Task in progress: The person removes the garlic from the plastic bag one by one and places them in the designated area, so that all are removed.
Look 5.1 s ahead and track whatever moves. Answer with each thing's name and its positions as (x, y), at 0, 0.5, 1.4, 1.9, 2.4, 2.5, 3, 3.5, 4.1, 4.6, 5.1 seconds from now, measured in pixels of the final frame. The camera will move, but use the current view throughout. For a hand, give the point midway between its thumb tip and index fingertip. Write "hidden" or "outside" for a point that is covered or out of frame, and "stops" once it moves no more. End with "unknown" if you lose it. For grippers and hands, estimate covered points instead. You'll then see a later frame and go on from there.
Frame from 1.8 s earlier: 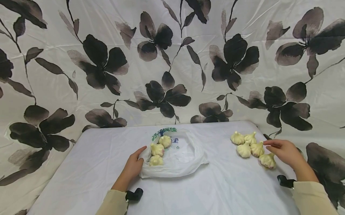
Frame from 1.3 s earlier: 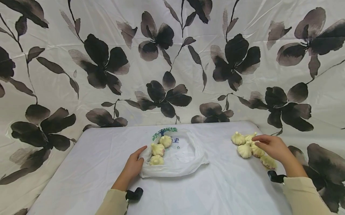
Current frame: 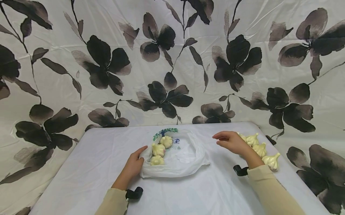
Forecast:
right hand: (209, 139) (196, 142) (177, 146) (168, 150) (161, 153) (160, 153) (155, 157) (151, 160) (149, 162) (150, 158) (155, 153)

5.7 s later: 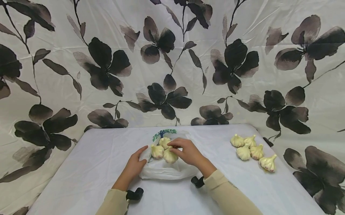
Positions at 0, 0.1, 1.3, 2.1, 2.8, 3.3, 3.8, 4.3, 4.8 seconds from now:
white garlic bulb: (171, 156) (172, 155) (203, 151) (220, 151) (236, 152) (245, 154) (250, 157) (253, 159) (255, 162)
right hand: (164, 147) (165, 147) (196, 142) (215, 141) (231, 141) (239, 143) (244, 147) (246, 149) (247, 152)

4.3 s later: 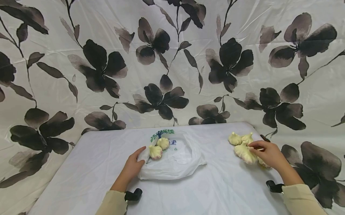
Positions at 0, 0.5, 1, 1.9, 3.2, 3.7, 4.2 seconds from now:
right hand: (243, 147) (244, 150) (245, 153) (243, 156) (213, 151) (205, 150) (197, 147)

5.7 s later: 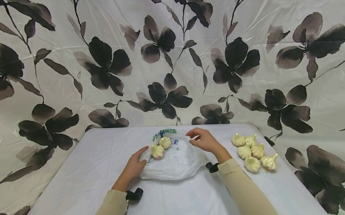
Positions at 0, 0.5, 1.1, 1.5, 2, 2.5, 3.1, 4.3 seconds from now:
white garlic bulb: (165, 143) (165, 143) (165, 143) (165, 143) (165, 143) (164, 144) (165, 144) (172, 143)
right hand: (183, 138) (176, 136) (169, 137) (164, 137) (158, 138) (159, 141) (161, 139) (167, 133)

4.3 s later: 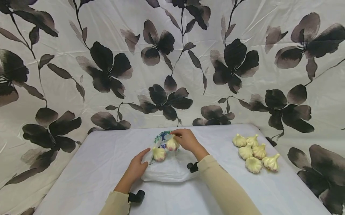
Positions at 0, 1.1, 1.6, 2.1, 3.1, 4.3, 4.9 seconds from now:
white garlic bulb: (172, 144) (188, 139) (195, 137) (203, 137) (217, 140) (228, 144) (230, 146)
right hand: (167, 134) (184, 129) (191, 128) (200, 128) (214, 131) (224, 138) (227, 138)

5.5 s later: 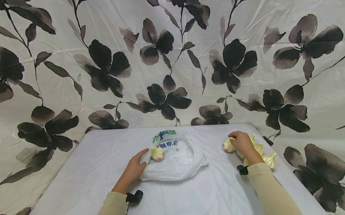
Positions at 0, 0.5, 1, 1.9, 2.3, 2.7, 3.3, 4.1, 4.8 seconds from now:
right hand: (224, 138) (217, 137) (209, 136) (194, 135) (188, 134) (181, 135) (170, 139) (157, 144) (148, 149)

